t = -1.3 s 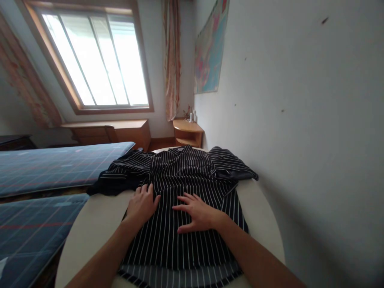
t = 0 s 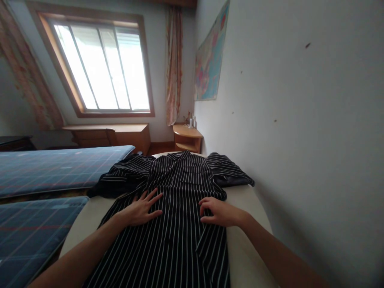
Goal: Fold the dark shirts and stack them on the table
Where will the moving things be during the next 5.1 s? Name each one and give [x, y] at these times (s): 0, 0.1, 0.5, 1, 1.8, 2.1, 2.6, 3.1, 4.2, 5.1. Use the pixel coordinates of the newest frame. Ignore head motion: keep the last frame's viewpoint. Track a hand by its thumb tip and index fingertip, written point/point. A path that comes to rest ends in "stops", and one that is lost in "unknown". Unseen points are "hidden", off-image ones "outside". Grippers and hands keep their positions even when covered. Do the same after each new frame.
left hand: [161, 210]/[162, 194] [160, 205]/[161, 193] [182, 242]/[191, 214] [201, 253]/[209, 234] [181, 189]/[181, 178] stops
right hand: [201, 222]/[199, 217] [202, 217]/[205, 218] [215, 213]/[228, 223] [193, 208]/[190, 197] [183, 207]/[184, 192] [181, 206]/[181, 194] [221, 163]/[221, 158] [230, 160]/[227, 159] [219, 159]/[218, 159] [240, 142]/[243, 141]

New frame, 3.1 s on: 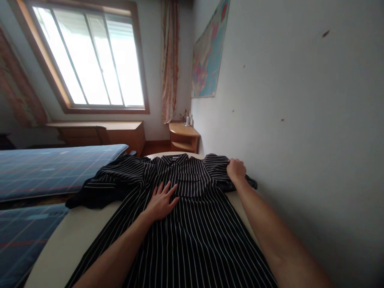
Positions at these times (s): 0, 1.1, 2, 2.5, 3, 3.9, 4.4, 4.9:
right hand: [232, 163]/[229, 162] [220, 162]/[219, 162] [245, 144]/[248, 143] [203, 143]/[204, 137] [215, 173]/[212, 166] [214, 184]/[209, 179] [203, 193]/[200, 185] [195, 210]/[194, 191]

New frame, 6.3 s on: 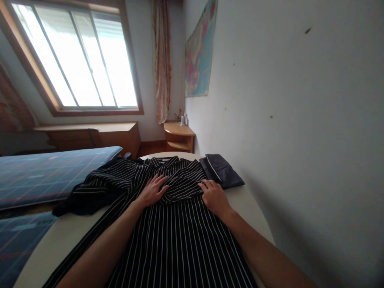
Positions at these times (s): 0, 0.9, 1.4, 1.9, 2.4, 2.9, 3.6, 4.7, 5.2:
black shirt with white stripes: [168, 214] [162, 204] [159, 200] [162, 203] [163, 213] [160, 207] [162, 208] [167, 215] [164, 216]
left hand: [168, 186]/[168, 177] [168, 184]/[170, 180] [165, 181]/[168, 176] [166, 185]/[167, 177] [163, 195]/[165, 184] [162, 187]/[164, 180] [165, 189]/[167, 179] [173, 201]/[173, 188] [174, 205]/[178, 196]
right hand: [205, 192]/[200, 186] [165, 161]/[171, 161] [163, 161]/[165, 157] [179, 168]/[181, 164] [184, 180]/[187, 174] [181, 169]/[186, 164] [181, 172]/[186, 166] [215, 196]/[216, 199] [208, 191]/[208, 183]

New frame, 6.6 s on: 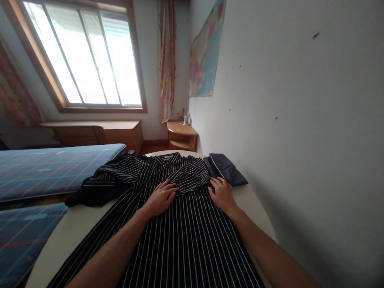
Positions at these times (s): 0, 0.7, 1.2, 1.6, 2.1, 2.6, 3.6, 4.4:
left hand: [175, 194]/[179, 189] [177, 199]/[182, 192] [177, 197]/[182, 192] [174, 194]/[178, 188] [174, 196]/[180, 191] [174, 197]/[179, 189] [171, 188]/[175, 180] [176, 179]/[180, 172]
right hand: [210, 187]/[208, 181] [214, 192]/[217, 192] [217, 191]/[219, 195] [218, 191]/[221, 195] [213, 189]/[211, 181] [208, 186]/[202, 172] [184, 219]/[183, 200] [199, 213]/[197, 203]

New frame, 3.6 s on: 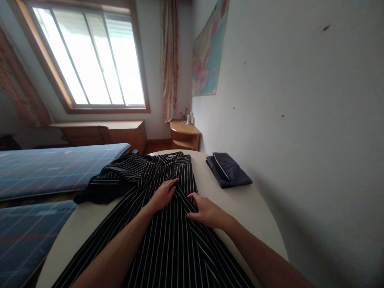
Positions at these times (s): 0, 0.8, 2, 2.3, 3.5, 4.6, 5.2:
left hand: [175, 187]/[178, 179] [180, 177]/[183, 171] [185, 234]/[200, 233] [184, 242]/[197, 241] [208, 265]/[210, 263] [207, 278]/[208, 277] [206, 255]/[214, 238]
right hand: [188, 218]/[186, 199] [203, 211]/[201, 202] [201, 203]/[197, 200] [198, 207]/[191, 202] [182, 175]/[184, 172] [181, 172]/[180, 172] [188, 193]/[187, 183]

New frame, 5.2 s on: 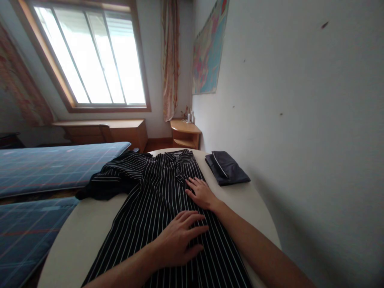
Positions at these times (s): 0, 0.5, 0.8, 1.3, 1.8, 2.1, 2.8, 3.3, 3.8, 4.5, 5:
black shirt with white stripes: [168, 206] [170, 206] [170, 205] [172, 207] [174, 206] [174, 204] [175, 205] [176, 205] [172, 207] stops
left hand: [201, 248]/[209, 232] [194, 240]/[201, 216] [196, 244]/[202, 219] [204, 249]/[209, 222] [215, 236]/[215, 212] [211, 230]/[208, 208] [201, 230]/[199, 208] [167, 190]/[165, 178] [119, 178]/[112, 175] [135, 176]/[137, 163] [150, 185]/[155, 176]
right hand: [186, 190]/[185, 180] [190, 194]/[189, 183] [189, 196]/[189, 184] [195, 188]/[194, 179] [195, 180]/[195, 174] [195, 180]/[196, 172] [198, 180]/[199, 172] [197, 179]/[198, 172] stops

